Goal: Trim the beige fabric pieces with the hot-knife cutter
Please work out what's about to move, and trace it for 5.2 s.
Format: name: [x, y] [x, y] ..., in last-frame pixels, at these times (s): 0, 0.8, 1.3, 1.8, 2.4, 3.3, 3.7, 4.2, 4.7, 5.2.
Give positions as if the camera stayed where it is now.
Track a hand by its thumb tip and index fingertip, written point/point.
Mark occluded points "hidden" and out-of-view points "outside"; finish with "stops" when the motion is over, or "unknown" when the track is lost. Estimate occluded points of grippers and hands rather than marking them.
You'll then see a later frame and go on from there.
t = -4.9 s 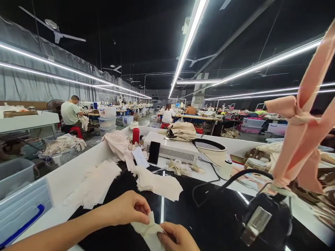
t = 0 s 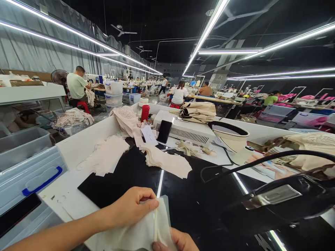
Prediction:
black hot-knife cutter: [275, 202] [275, 202] [263, 199] [234, 183] [233, 186] [229, 185] [230, 186] [226, 185] [241, 187] [286, 228]
beige fabric piece: [147, 229] [146, 231] [147, 233] [145, 232] [144, 232] [144, 231] [144, 232] [143, 233] [143, 231] [141, 213]
left hand: [159, 203]/[153, 212] [174, 243]/[172, 247] [183, 241]/[182, 243] [185, 248]/[183, 244] [185, 247]/[183, 243] [184, 243]/[183, 237] [183, 243]/[184, 237] [180, 244]/[183, 237] [172, 230]/[176, 226] outside

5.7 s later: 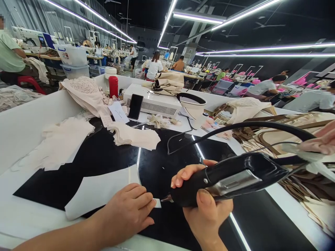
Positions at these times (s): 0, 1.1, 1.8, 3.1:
black hot-knife cutter: [228, 181] [231, 188] [233, 184] [221, 183]
left hand: [155, 222]/[155, 202] [155, 217]/[157, 208] [150, 214]/[149, 204] [149, 213]/[149, 204]
right hand: [200, 184]/[204, 163] [200, 192]/[205, 168] [202, 188]/[206, 165] [192, 187]/[198, 164]

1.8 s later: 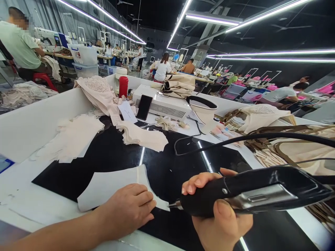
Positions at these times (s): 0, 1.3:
black hot-knife cutter: [251, 192] [238, 190]
right hand: [217, 193]/[220, 170] [206, 191]/[211, 169]

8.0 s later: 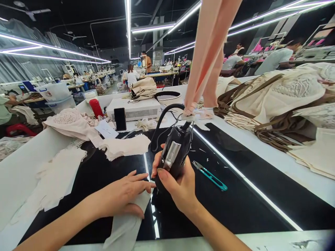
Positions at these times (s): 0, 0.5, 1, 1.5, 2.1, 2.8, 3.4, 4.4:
black hot-knife cutter: [173, 155] [165, 152] [163, 152] [163, 158] [163, 163] [162, 166] [167, 162] [180, 168]
beige fabric piece: [131, 218] [129, 218] [128, 221] [127, 222] [126, 226] [126, 226] [122, 209] [122, 217]
left hand: [142, 221]/[154, 192] [141, 217]/[143, 200] [144, 218]/[143, 200] [144, 218]/[142, 199] [142, 217]/[150, 193] [142, 217]/[150, 189] [123, 212]/[132, 209] [129, 196]/[135, 194]
right hand: [156, 164]/[163, 160] [149, 162]/[155, 158] [146, 164]/[151, 157] [145, 171]/[153, 153] [144, 178]/[150, 160] [140, 179]/[146, 163] [149, 175]/[153, 155] [161, 181]/[162, 159]

